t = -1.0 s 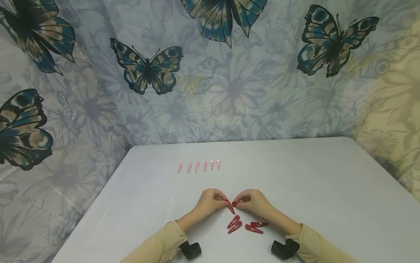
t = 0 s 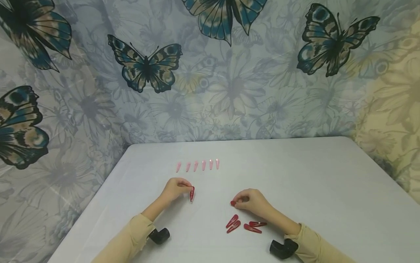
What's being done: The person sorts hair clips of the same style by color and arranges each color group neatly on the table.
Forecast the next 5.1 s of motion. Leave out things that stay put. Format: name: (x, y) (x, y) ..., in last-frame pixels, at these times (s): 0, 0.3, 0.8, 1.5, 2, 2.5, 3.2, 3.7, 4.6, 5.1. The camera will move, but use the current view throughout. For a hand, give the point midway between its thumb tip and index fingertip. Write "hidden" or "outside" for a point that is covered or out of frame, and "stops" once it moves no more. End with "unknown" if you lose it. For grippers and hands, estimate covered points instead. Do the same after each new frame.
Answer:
red hair clip: (192, 194) (182, 192) (178, 190) (175, 185) stops
red hair clip: (234, 205) (234, 204) (235, 204) (235, 204) (235, 204) (238, 204) (224, 193) (200, 187) (186, 182) (183, 181)
left hand: (197, 189) (188, 187) (184, 185) (180, 181) (179, 182) stops
right hand: (240, 205) (239, 205) (239, 205) (240, 205) (241, 206) (242, 202) (229, 189) (207, 184) (194, 180) (191, 180)

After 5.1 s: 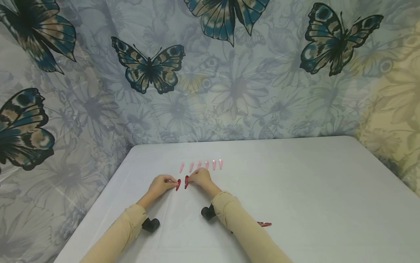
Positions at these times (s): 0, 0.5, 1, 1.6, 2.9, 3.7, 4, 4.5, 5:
right hand: (195, 181) (196, 182) (195, 179) (195, 181) (193, 179) (198, 173) (206, 171) (233, 179) (249, 184)

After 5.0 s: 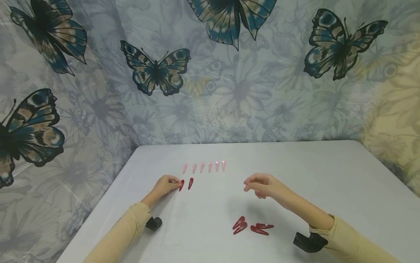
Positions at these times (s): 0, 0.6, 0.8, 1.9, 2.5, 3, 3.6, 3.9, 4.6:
red hair clip: (239, 222) (239, 222) (239, 222) (239, 222) (238, 226) (237, 223) (236, 214) (235, 207) (221, 183)
right hand: (251, 185) (256, 203) (254, 208) (246, 223) (247, 225) (246, 220) (243, 209) (239, 203) (228, 179)

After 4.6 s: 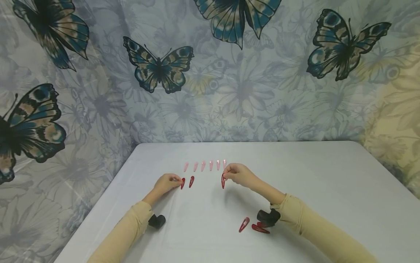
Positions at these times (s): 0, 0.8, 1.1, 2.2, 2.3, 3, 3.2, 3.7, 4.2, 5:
red hair clip: (223, 181) (209, 180) (203, 181) (201, 181) stops
right hand: (229, 177) (215, 176) (209, 177) (207, 177) (207, 177) (207, 177) (208, 177) (216, 175) (227, 182) (247, 208)

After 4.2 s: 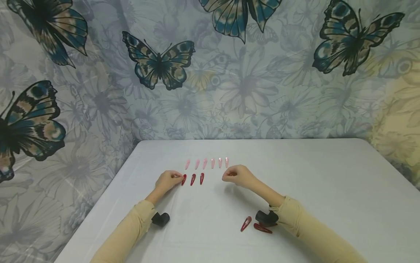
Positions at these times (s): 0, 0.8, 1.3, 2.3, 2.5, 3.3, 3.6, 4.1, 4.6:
red hair clip: (246, 224) (246, 224) (246, 224) (247, 224) (248, 225) (248, 217) (248, 215) (244, 203) (235, 189)
right hand: (229, 180) (249, 208) (253, 215) (254, 221) (255, 220) (253, 211) (255, 210) (249, 197) (241, 185)

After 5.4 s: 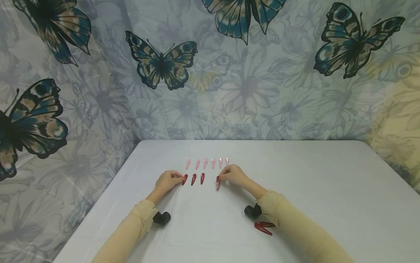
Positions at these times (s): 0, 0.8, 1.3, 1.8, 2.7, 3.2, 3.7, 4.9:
right hand: (226, 178) (219, 175) (219, 174) (219, 174) (219, 173) (223, 167) (234, 174) (257, 206)

